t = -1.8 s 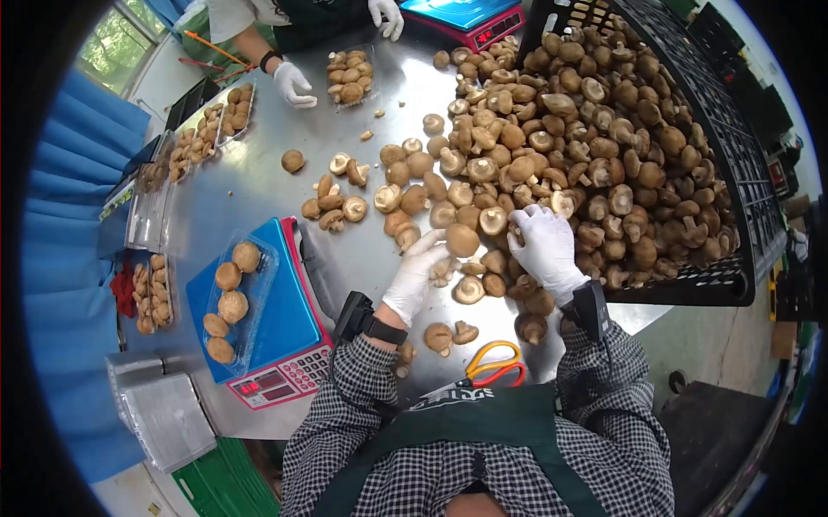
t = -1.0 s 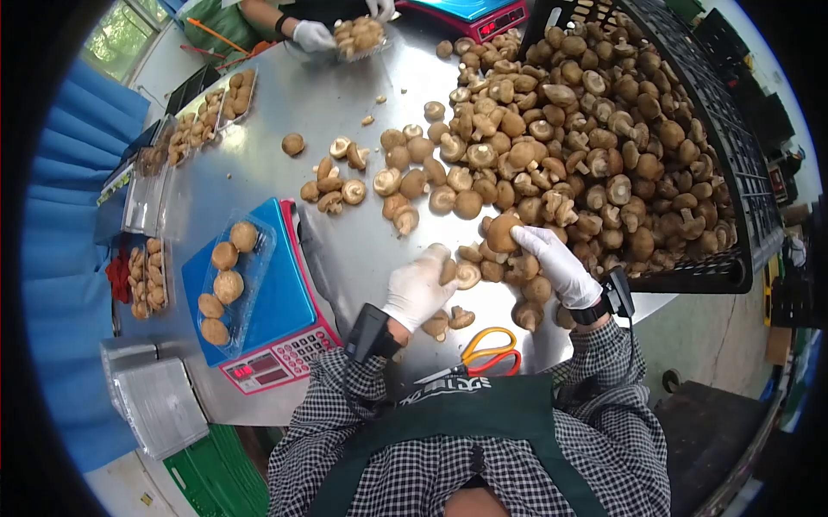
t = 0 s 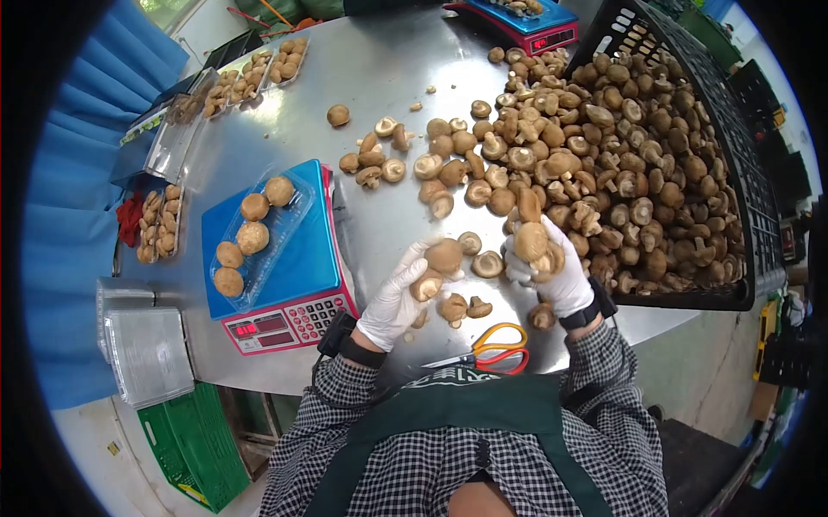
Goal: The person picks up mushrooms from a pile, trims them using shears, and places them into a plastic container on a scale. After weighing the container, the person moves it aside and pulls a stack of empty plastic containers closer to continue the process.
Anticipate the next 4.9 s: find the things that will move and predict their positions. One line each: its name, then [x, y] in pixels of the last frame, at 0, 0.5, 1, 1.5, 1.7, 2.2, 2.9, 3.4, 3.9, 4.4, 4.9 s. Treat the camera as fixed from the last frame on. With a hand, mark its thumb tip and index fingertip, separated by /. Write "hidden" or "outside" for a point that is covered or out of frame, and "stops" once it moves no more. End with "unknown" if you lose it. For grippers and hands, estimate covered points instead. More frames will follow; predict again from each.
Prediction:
brown shiitake mushroom: [444, 256] [466, 260] [410, 279] [251, 276] [260, 259] [261, 262] [249, 258] [245, 260] [232, 273] stops
round brown shiitake mushroom: [530, 240] [497, 313] [449, 279] [290, 238] [269, 224] [264, 223] [264, 223] [264, 223] [257, 233] [250, 243] [249, 248]
brown shiitake mushroom: [549, 261] [517, 323] hidden hidden hidden [284, 212] [277, 200] [273, 205] [273, 205] [275, 210] [276, 214]
left hand: [420, 256]/[441, 238] [468, 276]/[475, 254] [406, 275]/[427, 265] [267, 282]/[235, 260] [271, 265]/[239, 234] [264, 279]/[247, 258] [254, 275]/[237, 263] [251, 275]/[232, 262] [223, 288]/[198, 271] [229, 284]/[215, 273] [203, 277]/[192, 270]
right hand: [533, 242]/[519, 226] [502, 272]/[469, 303] [464, 285]/[456, 263] [292, 252]/[292, 223] [271, 230]/[271, 205] [271, 196]/[281, 191] [297, 210]/[283, 172] [291, 212]/[279, 169] [226, 259]/[202, 238] [259, 248]/[244, 227] [246, 229]/[241, 216]

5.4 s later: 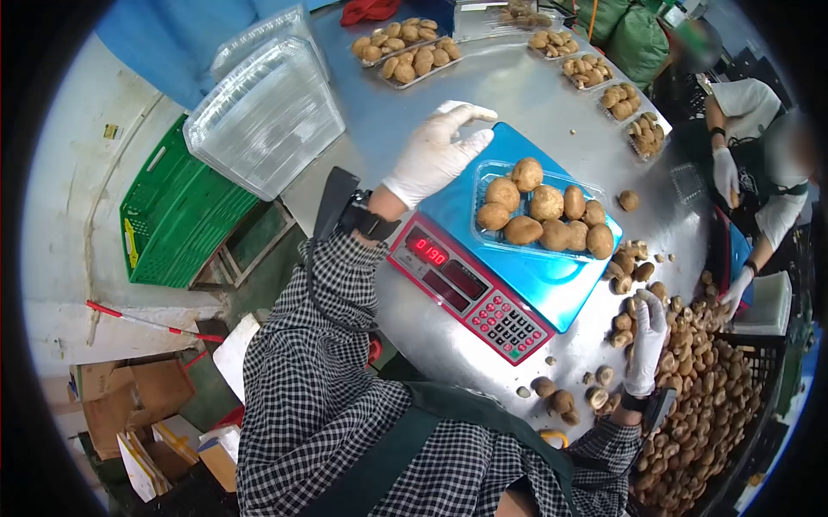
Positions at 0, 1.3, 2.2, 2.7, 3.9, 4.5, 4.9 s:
clear plastic tray of mushrooms: [541, 212] [521, 205] [461, 90] [465, 82] stops
brown shiitake mushroom: [523, 230] [502, 230] [463, 110] [462, 84] hidden hidden hidden
round brown shiitake mushroom: [555, 235] [535, 225] [479, 98] [473, 72] hidden hidden hidden
brown shiitake mushroom: [599, 240] [582, 223] [499, 80] [501, 70] stops
left hand: [488, 138]/[494, 120] [452, 194]/[443, 194] [423, 100]/[417, 102] [401, 92]/[400, 87] [268, 73]/[258, 73] [444, 94]/[431, 86] [438, 97]/[430, 88]
right hand: [639, 302]/[637, 295] [595, 236]/[590, 231] [510, 93]/[513, 91] [498, 100]/[499, 100] [560, 219]/[552, 204] [443, 70]/[454, 60] [446, 81]/[444, 63]

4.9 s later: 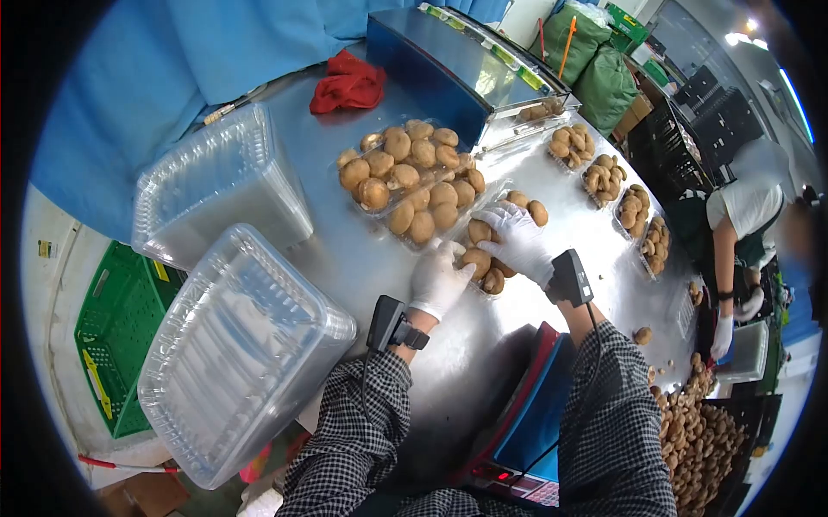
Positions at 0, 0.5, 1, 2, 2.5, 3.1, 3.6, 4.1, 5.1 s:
left hand: [470, 267]/[460, 253] [467, 269]/[459, 255] [465, 265]/[456, 250] [481, 263]/[474, 242] [483, 276]/[468, 243] [485, 272]/[461, 247] [491, 269]/[474, 232] [490, 273]/[491, 237] [493, 274]/[498, 242]
right hand: [481, 245]/[478, 215] [489, 250]/[473, 232] [510, 247]/[493, 227] [523, 256]/[521, 229] [491, 264]/[484, 233] [497, 269]/[508, 242] [530, 266]/[530, 249] [532, 273]/[532, 254] [517, 274]/[510, 244]

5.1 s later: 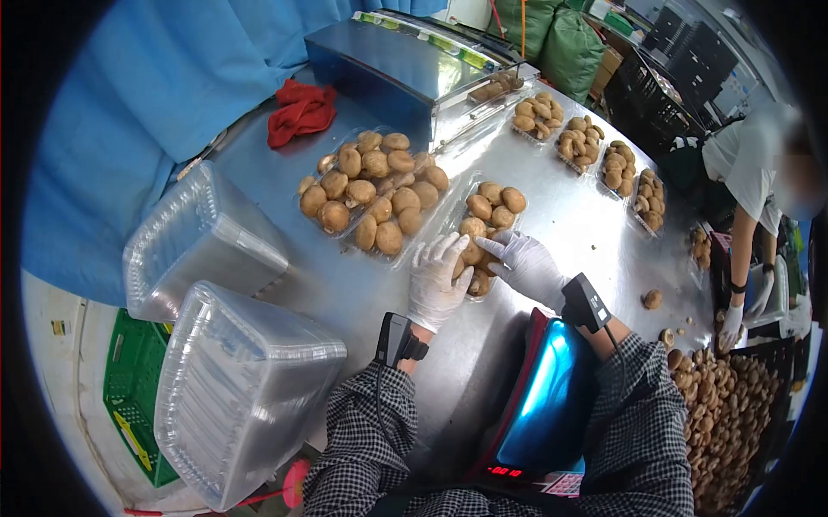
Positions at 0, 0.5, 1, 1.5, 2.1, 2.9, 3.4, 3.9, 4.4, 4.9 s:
clear plastic tray: [222, 393] [222, 393] [222, 393] [240, 397] [256, 380] [609, 418] [596, 408] stops
dark brown shiitake mushroom: hidden hidden hidden hidden hidden [642, 502] [629, 488] [648, 503] outside hidden
left hand: [470, 270]/[466, 237] [472, 289]/[453, 252] [245, 421]/[233, 415] [232, 396]/[228, 399] [220, 370]/[215, 385] [620, 457]/[617, 454] [611, 515]/[627, 504] [648, 516]/[665, 498] [637, 514]/[657, 492] [669, 473]/[659, 470]
right hand: [494, 265]/[481, 235] [558, 294]/[553, 262] [662, 453]/[660, 441] [666, 492]/[664, 483] [659, 506]/[656, 490] outside/[648, 513] [626, 497]/[642, 485] [656, 509]/[647, 505] outside/[656, 514] outside/[652, 510]

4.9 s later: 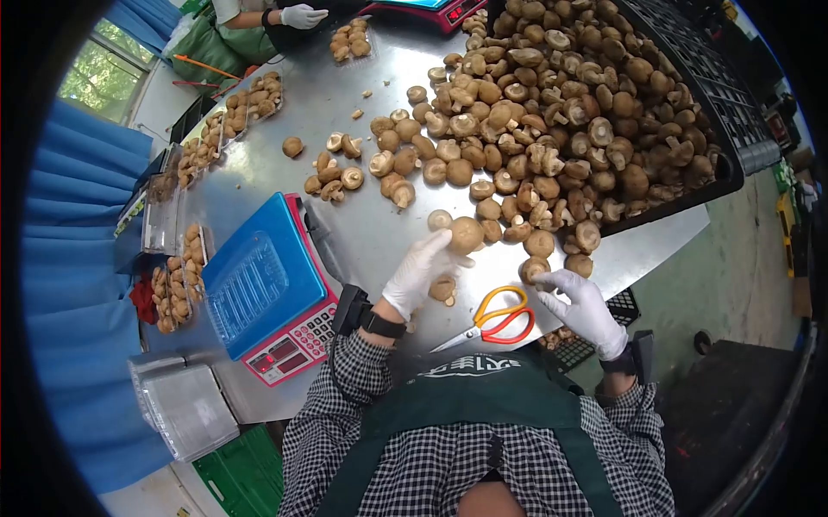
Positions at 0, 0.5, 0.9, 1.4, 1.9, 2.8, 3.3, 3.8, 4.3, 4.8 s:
large tan shiitake mushroom: [464, 235] [455, 260] [493, 272] [589, 299] [614, 306] [590, 300] [588, 286] [580, 267] stops
reddish brown shiitake mushroom: [534, 270] [534, 270] [534, 270] [534, 270] [537, 272] [568, 299] [525, 268] [487, 267] [476, 275] [468, 277]
left hand: [451, 232]/[463, 233] [428, 245]/[462, 253] [471, 257]/[487, 274] [526, 301]/[531, 285] [534, 275]/[542, 254] [563, 314]/[571, 278] [534, 294]/[528, 245] [508, 289]/[492, 242] [493, 284]/[468, 263] [461, 258]/[483, 259]
right hand: [540, 301]/[540, 280] [474, 279]/[472, 224] [501, 284]/[501, 259] [591, 310]/[592, 291] [604, 302]/[610, 283] [602, 298]/[587, 294] [596, 271]/[581, 268] [570, 275]/[589, 255] [579, 282]/[591, 262] [577, 281]/[588, 256]

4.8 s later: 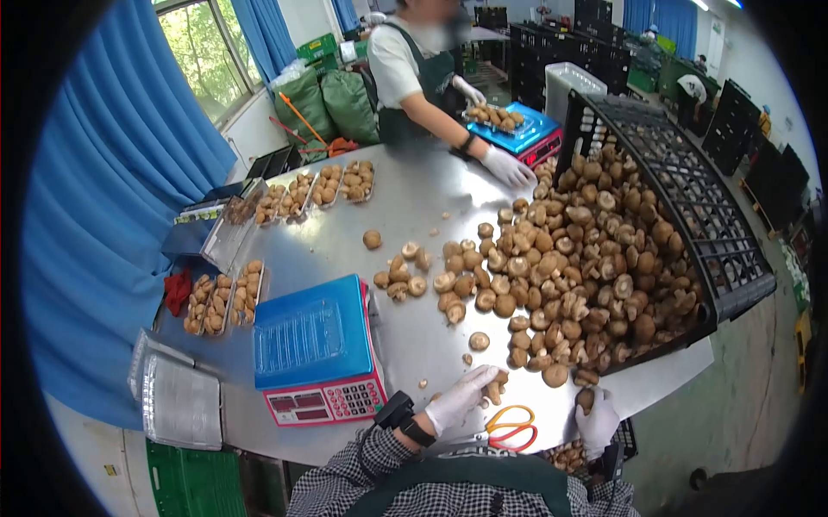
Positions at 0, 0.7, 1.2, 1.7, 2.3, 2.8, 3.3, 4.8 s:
large tan shiitake mushroom: [585, 399] [528, 460] [558, 411] [543, 399] [539, 397] [516, 376] [516, 374] [344, 329]
reddish brown shiitake mushroom: [494, 386] [476, 351] [501, 362] hidden hidden hidden [431, 378] [276, 334]
round tan shiitake mushroom: [555, 375] [555, 375] [555, 375] [543, 383] [536, 381] [507, 367] [507, 362] [296, 335]
round brown shiitake mushroom: [517, 357] [517, 357] [517, 357] [528, 357] [487, 365] [473, 361] [440, 353] [278, 318]
left hand: [493, 370]/[509, 375] [456, 349]/[486, 335] [516, 363]/[513, 360] [527, 357]/[519, 357] [485, 366]/[474, 353] [479, 371]/[472, 348] [417, 349]/[449, 349] [282, 329]/[285, 317]
right hand: [581, 407]/[594, 387] [518, 441]/[503, 439] [554, 402]/[558, 390] [541, 400]/[556, 383] [529, 404]/[546, 374] [507, 390]/[510, 360] [509, 380]/[511, 358] [336, 337]/[337, 319]

